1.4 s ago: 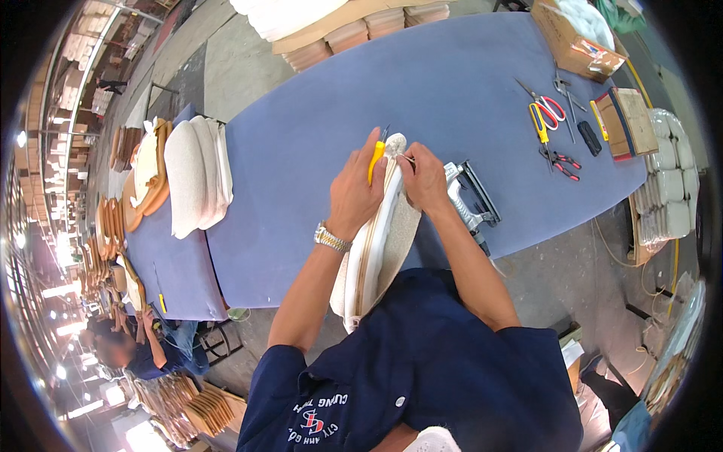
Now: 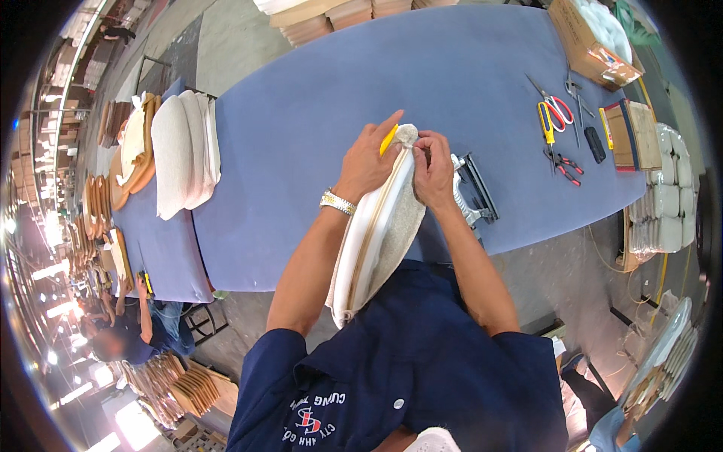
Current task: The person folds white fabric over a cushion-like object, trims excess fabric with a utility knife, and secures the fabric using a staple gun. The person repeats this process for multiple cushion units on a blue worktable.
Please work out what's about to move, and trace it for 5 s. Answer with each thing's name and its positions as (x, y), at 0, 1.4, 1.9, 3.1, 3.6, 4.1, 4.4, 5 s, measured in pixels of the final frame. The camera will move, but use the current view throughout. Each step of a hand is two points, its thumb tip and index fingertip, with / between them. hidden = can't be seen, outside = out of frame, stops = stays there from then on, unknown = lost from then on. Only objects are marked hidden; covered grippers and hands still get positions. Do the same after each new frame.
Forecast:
white fabric-covered cushion: (376, 231) (375, 226) (374, 227) (375, 228) (375, 226) (386, 238) (380, 204) (253, 226)
yellow utility knife: (387, 140) (394, 159) (395, 159) (392, 167) (391, 164) (408, 146) (480, 207) (522, 198)
left hand: (399, 145)/(399, 113) (391, 168)/(391, 142) (390, 169)/(390, 144) (388, 175)/(393, 149) (389, 174)/(389, 146) (408, 160)/(402, 112) (456, 190)/(462, 140) (248, 196)/(181, 173)
right hand: (415, 148)/(418, 142) (410, 153)/(415, 149) (408, 152)/(412, 149) (411, 154)/(415, 149) (415, 148)/(421, 148) (423, 164)/(426, 153) (485, 185)/(475, 179) (428, 148)/(425, 118)

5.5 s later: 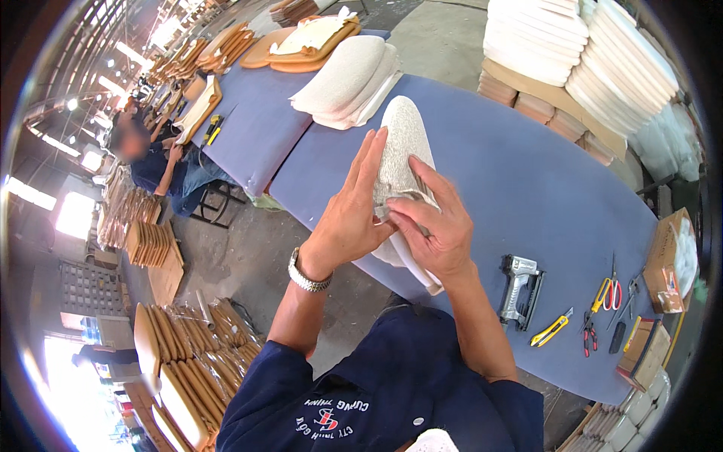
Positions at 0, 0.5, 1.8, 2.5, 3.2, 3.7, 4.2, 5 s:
white fabric-covered cushion: (403, 186) (370, 184) (300, 210) (317, 222) (327, 230) (339, 224) (347, 225) (389, 243)
left hand: (392, 218)/(379, 130) (373, 203)/(358, 127) (316, 213)/(303, 183) (326, 262)/(324, 235) (334, 265)/(332, 236) (326, 257)/(326, 237) (322, 259)/(325, 244) (317, 274)/(320, 256)
right hand: (395, 214)/(394, 200) (381, 197)/(387, 188) (322, 189)/(322, 187) (320, 238)/(323, 239) (335, 244)/(337, 270) (328, 247)/(332, 266) (328, 249)/(326, 258) (465, 237)/(482, 227)

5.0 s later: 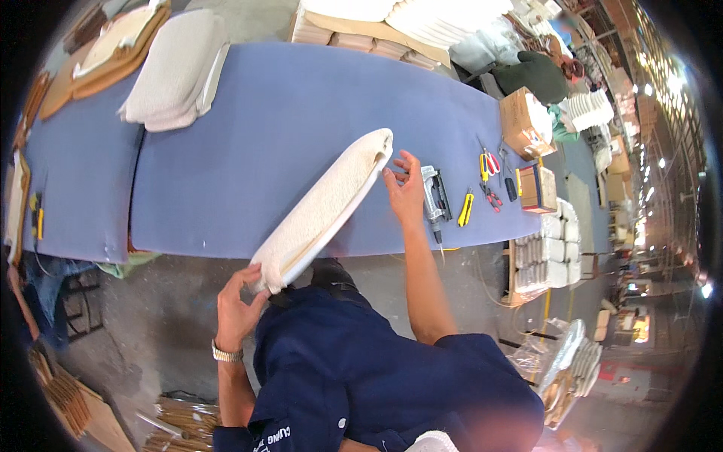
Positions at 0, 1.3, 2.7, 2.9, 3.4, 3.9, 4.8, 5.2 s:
white fabric-covered cushion: (325, 210) (353, 197) (358, 197) (353, 198) (339, 190) (340, 190) (370, 188) (367, 199)
yellow utility knife: (465, 208) (465, 208) (395, 158) (390, 163) (370, 144) (375, 146) (396, 126) (391, 154)
left hand: (267, 293)/(257, 272) (361, 151)/(361, 150) (365, 143)/(360, 149) (361, 142)/(357, 147) (339, 140)/(338, 136) (341, 138)/(339, 137) (390, 125)/(380, 119) (385, 162)/(376, 140)
right hand: (385, 170)/(394, 155) (377, 162)/(375, 156) (375, 160)/(376, 164) (369, 161)/(369, 166) (350, 141)/(349, 147) (353, 142)/(353, 149) (390, 153)/(388, 158) (364, 155)/(366, 164)

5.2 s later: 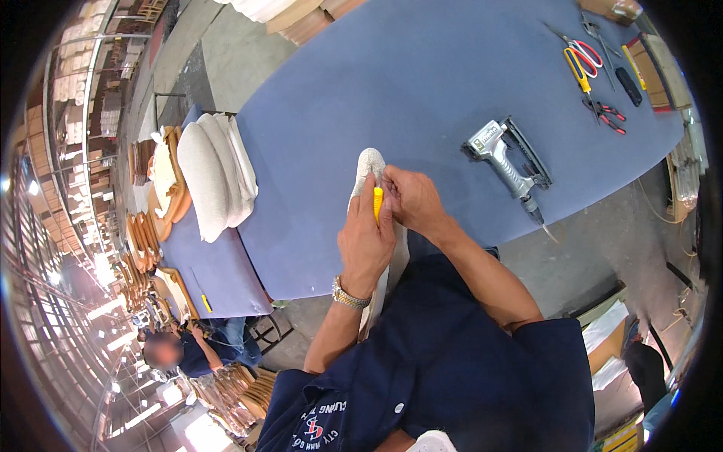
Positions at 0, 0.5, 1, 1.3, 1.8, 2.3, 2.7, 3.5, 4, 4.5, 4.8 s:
white fabric-covered cushion: (390, 249) (373, 246) (376, 247) (371, 248) (377, 252) (380, 253) (389, 273) (360, 244) (294, 240) (361, 206) (322, 229)
yellow utility knife: (377, 201) (353, 196) (357, 187) (359, 184) (368, 191) (363, 203) (392, 156) (553, 126) (550, 120) stops
left hand: (389, 199)/(369, 173) (363, 202)/(348, 175) (367, 193)/(350, 169) (367, 189)/(354, 168) (375, 196)/(365, 176) (370, 206)/(351, 181) (397, 147)/(388, 140) (344, 169)/(334, 158) (221, 298)/(208, 281) (359, 271)/(355, 256) (332, 273)/(332, 253)
right hand: (377, 184)/(389, 187) (373, 179)/(384, 185) (377, 175)/(388, 182) (379, 173)/(390, 179) (385, 173)/(396, 182) (381, 176)/(389, 186) (405, 185)/(399, 186) (539, 145)/(550, 136) (509, 135)/(503, 127) (386, 254)/(378, 246) (337, 268)/(336, 257)

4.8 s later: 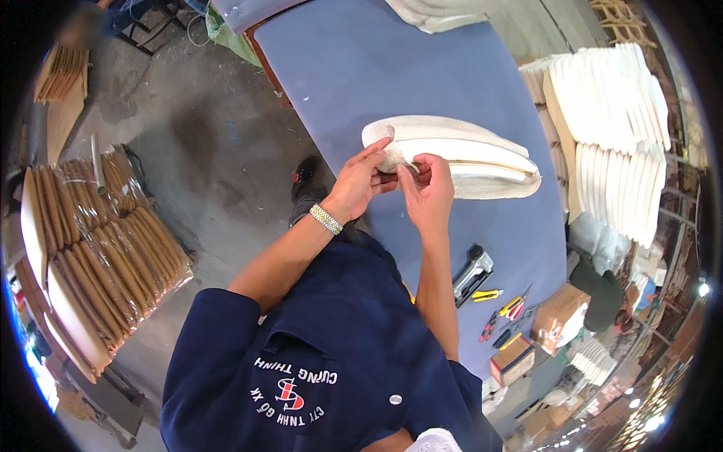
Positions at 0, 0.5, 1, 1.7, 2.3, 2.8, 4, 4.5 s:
white fabric-covered cushion: (454, 156) (471, 104) (468, 104) (463, 99) (461, 100) (464, 122) (467, 149) (462, 147)
silver pneumatic staple gun: (472, 275) (472, 275) (472, 275) (472, 275) (472, 275) (472, 275) (470, 283) (437, 212)
left hand: (381, 151)/(391, 141) (410, 123)/(405, 97) (397, 127)/(402, 103) (391, 126)/(394, 100) (395, 119)/(381, 104) (405, 151)/(391, 121) (404, 167)/(398, 124) (398, 172)/(402, 124)
right hand: (404, 167)/(415, 164) (427, 98)/(434, 117) (415, 100)/(422, 124) (412, 110)/(417, 130) (407, 116)/(409, 134) (414, 145)/(407, 157) (467, 275)/(487, 270) (421, 218)/(439, 185)

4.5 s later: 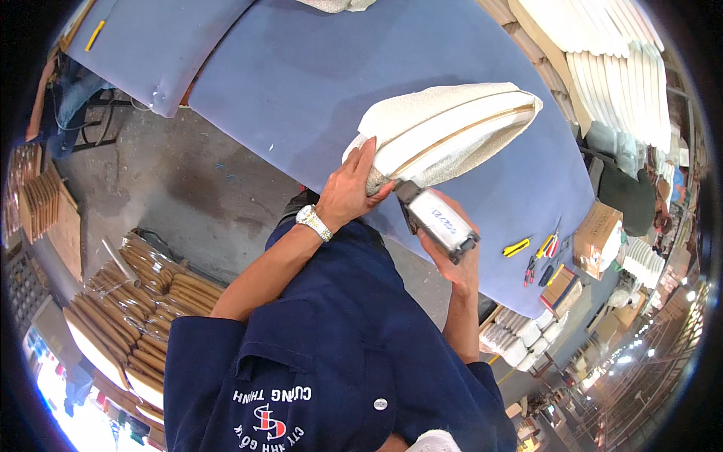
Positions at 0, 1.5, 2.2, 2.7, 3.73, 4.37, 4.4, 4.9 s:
white fabric-covered cushion: (445, 136) (444, 128) (446, 138) (451, 140) (400, 185) (370, 201) (368, 202) (364, 203)
yellow utility knife: (516, 247) (516, 247) (516, 247) (516, 247) (528, 229) (371, 204) (362, 206) (330, 198)
silver pneumatic staple gun: (438, 220) (416, 212) (409, 222) (445, 229) (471, 245) stops
left hand: (388, 185)/(373, 136) (371, 190)/(379, 133) (367, 205)/(377, 140) (391, 184)/(386, 140) (328, 212)/(302, 174) (341, 218)/(321, 180) stops
right hand: (424, 236)/(432, 195) (397, 223)/(406, 183) (392, 233)/(399, 189) (434, 240)/(449, 213) (527, 218)/(525, 220) (380, 212)/(379, 193) (374, 212)/(373, 194) (350, 196)/(341, 180)

